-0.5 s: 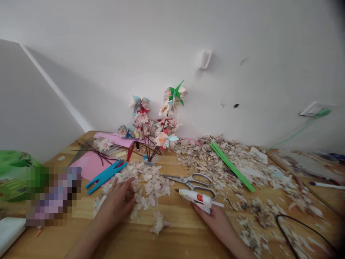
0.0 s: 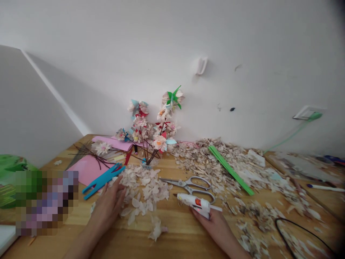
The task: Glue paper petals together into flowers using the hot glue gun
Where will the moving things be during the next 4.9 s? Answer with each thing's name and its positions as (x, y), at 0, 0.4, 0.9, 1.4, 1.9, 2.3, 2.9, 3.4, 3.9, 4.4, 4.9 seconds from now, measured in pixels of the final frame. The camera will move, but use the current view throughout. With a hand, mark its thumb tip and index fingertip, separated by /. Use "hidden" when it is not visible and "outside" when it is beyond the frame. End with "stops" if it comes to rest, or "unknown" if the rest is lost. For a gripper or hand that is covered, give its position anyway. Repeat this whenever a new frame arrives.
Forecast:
white hot glue gun: (197, 203) (197, 204) (197, 203) (197, 203) (197, 203) (197, 206) (209, 217) (209, 217) (209, 217) (201, 206) (219, 220)
small pale paper petal: hidden hidden hidden hidden hidden (135, 195) (168, 219) (170, 209) (165, 202) (166, 203) (167, 206)
left hand: (123, 191)/(124, 175) (121, 201)/(128, 181) (126, 199)/(131, 182) (122, 203)/(131, 182) (128, 194)/(128, 180) (135, 193)/(128, 173) (166, 226)/(160, 175) (170, 209)/(163, 183) (163, 201)/(156, 176) (164, 200)/(158, 179) (165, 204)/(158, 186)
right hand: (193, 209)/(190, 209) (193, 209)/(191, 210) (193, 210)/(192, 212) (193, 209)/(190, 207) (193, 210)/(190, 208) (197, 218)/(196, 195) (169, 212)/(172, 199) (173, 206)/(177, 201) (221, 211)/(223, 201) (189, 208)/(187, 203) (197, 229)/(194, 221)

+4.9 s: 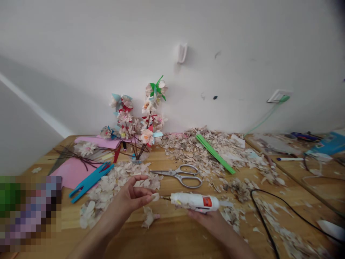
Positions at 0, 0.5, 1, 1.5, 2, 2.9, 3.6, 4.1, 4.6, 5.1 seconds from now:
white hot glue gun: (197, 201) (197, 201) (197, 203) (198, 203) (198, 202) (198, 204) (185, 193) (186, 197) stops
pale paper flower with pink center: (149, 218) (149, 218) (149, 218) (149, 218) (149, 218) (149, 218) (149, 218) (149, 218) (163, 214) (171, 208)
small pale paper petal: (156, 196) (157, 199) (156, 197) (157, 199) (157, 200) (157, 200) (152, 196) (148, 190) (137, 182) (146, 193)
left hand: (153, 195)/(147, 179) (155, 197)/(147, 182) (154, 195)/(146, 181) (156, 196)/(147, 182) (156, 196)/(147, 183) (157, 196)/(148, 183) (149, 193)/(142, 179) (144, 188)/(137, 175) (131, 181)/(126, 168) (143, 192)/(137, 177)
right hand: (185, 212)/(182, 205) (184, 211)/(179, 204) (184, 213)/(178, 202) (184, 212)/(178, 204) (184, 210)/(179, 203) (184, 212)/(180, 205) (179, 199)/(181, 193) (168, 220)/(157, 203) (157, 218)/(164, 190) (164, 212)/(174, 183)

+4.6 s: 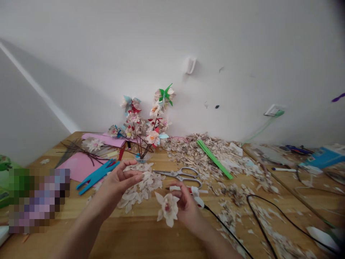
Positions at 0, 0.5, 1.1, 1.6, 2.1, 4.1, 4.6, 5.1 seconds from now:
pale paper flower with pink center: (168, 208) (176, 202) (173, 204) (172, 206) (176, 193) (164, 201) stops
small pale paper petal: (147, 176) (155, 187) (163, 203) (164, 205) (168, 193) hidden hidden hidden
left hand: (143, 174)/(136, 163) (152, 185)/(145, 172) (162, 200)/(156, 183) (165, 202)/(158, 185) (154, 176)/(161, 177) unknown
right hand: (162, 211)/(169, 187) (170, 205)/(178, 181) (169, 206)/(176, 184) (170, 206)/(175, 184) (174, 196)/(185, 180) (170, 208)/(173, 193) stops

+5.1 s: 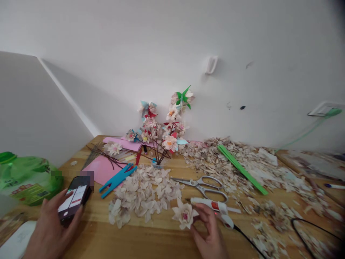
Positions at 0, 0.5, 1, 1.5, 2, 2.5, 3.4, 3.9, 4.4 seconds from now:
pale paper flower with pink center: (184, 214) (183, 216) (184, 219) (184, 222) (183, 219) (185, 217) (185, 217) (185, 220) (189, 215)
right hand: (192, 222)/(195, 206) (189, 224)/(193, 208) (189, 225)/(194, 207) (187, 227)/(192, 207) (186, 226)/(190, 207) (189, 225)/(193, 205) (191, 223)/(196, 206) (191, 223)/(196, 208) (192, 219)/(199, 205)

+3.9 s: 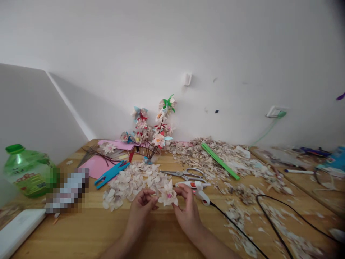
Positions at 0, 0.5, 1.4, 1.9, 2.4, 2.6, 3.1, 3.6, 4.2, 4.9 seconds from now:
pale paper flower with pink center: (168, 194) (171, 191) (172, 194) (170, 197) (164, 202) (161, 212) (161, 215) stops
left hand: (160, 196)/(154, 194) (165, 206)/(163, 202) (169, 213)/(165, 210) (168, 213)/(164, 212) (143, 188)/(139, 198) (138, 181)/(134, 189) (134, 182)/(138, 178) (137, 193)/(145, 183) (132, 175)/(127, 165) (134, 177)/(128, 165)
right hand: (175, 200)/(177, 186) (175, 197)/(181, 185) (176, 199)/(181, 185) (173, 200)/(177, 186) (169, 202)/(169, 188) (168, 208)/(162, 196) (169, 215)/(160, 196) (177, 218)/(165, 194) (171, 200)/(168, 192) (164, 197)/(159, 198)

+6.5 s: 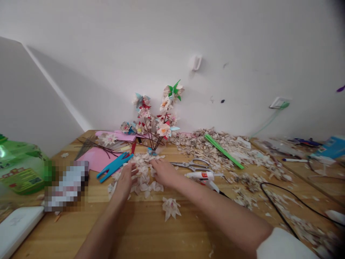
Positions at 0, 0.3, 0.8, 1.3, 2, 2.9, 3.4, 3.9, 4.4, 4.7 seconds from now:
small pale paper petal: hidden hidden hidden hidden (155, 174) (164, 183) (164, 185) (163, 187) (165, 184) (162, 183)
left hand: (129, 161)/(137, 164) (127, 161)/(133, 163) (134, 164)/(131, 163) (151, 176)/(143, 165) (151, 172)/(145, 164) (161, 183)/(157, 170) (165, 185)/(159, 171) (165, 182)/(158, 170) (167, 182)/(159, 174) (165, 179)/(156, 172)
right hand: (156, 173)/(149, 165) (153, 174)/(146, 169) (155, 184)/(144, 175) (154, 180)/(147, 168) (159, 173)/(152, 161) (169, 184)/(163, 176) (167, 180)/(174, 169) (188, 203)/(188, 192) (200, 189)/(196, 178) (196, 185)/(193, 183)

